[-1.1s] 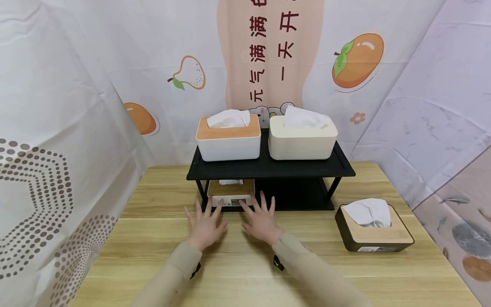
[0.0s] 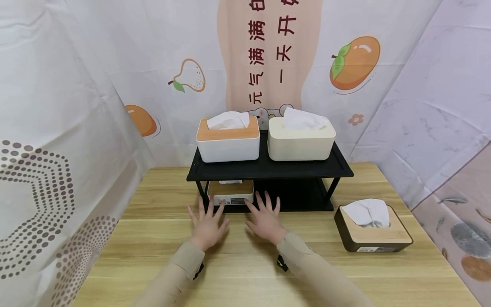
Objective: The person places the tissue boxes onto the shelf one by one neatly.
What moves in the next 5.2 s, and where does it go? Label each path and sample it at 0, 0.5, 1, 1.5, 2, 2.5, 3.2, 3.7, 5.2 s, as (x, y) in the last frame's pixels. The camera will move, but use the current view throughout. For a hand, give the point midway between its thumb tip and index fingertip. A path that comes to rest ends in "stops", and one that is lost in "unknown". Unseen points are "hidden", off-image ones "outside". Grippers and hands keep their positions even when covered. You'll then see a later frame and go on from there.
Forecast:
dark tissue box with wooden lid: (373, 229) (373, 229) (373, 229) (373, 229) (369, 229) (368, 229) (357, 229) (339, 229) (311, 228)
right hand: (243, 212) (255, 212) (290, 207) (353, 205) (387, 210) (388, 216) (373, 219) (356, 220) (328, 236)

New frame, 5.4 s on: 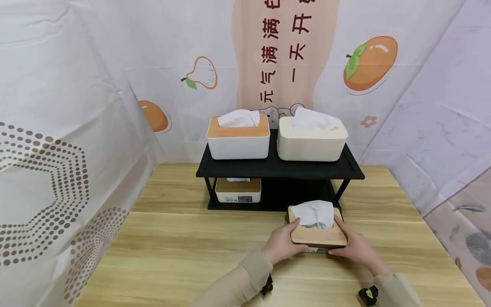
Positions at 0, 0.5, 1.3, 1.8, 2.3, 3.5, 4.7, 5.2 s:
dark tissue box with wooden lid: (316, 228) (308, 223) (297, 212) (298, 210) (298, 203) (297, 198) (299, 195) (299, 191)
left hand: (305, 235) (296, 230) (285, 218) (286, 215) (284, 207) (285, 218) (288, 223) (289, 216)
right hand: (332, 236) (323, 231) (311, 218) (312, 215) (313, 209) (310, 215) (306, 224) (307, 215)

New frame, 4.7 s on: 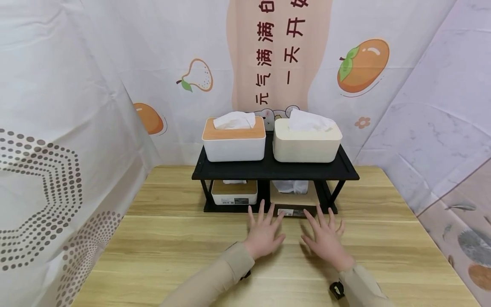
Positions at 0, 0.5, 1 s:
left hand: (284, 225) (285, 217) (286, 213)
right hand: (303, 225) (303, 216) (302, 211)

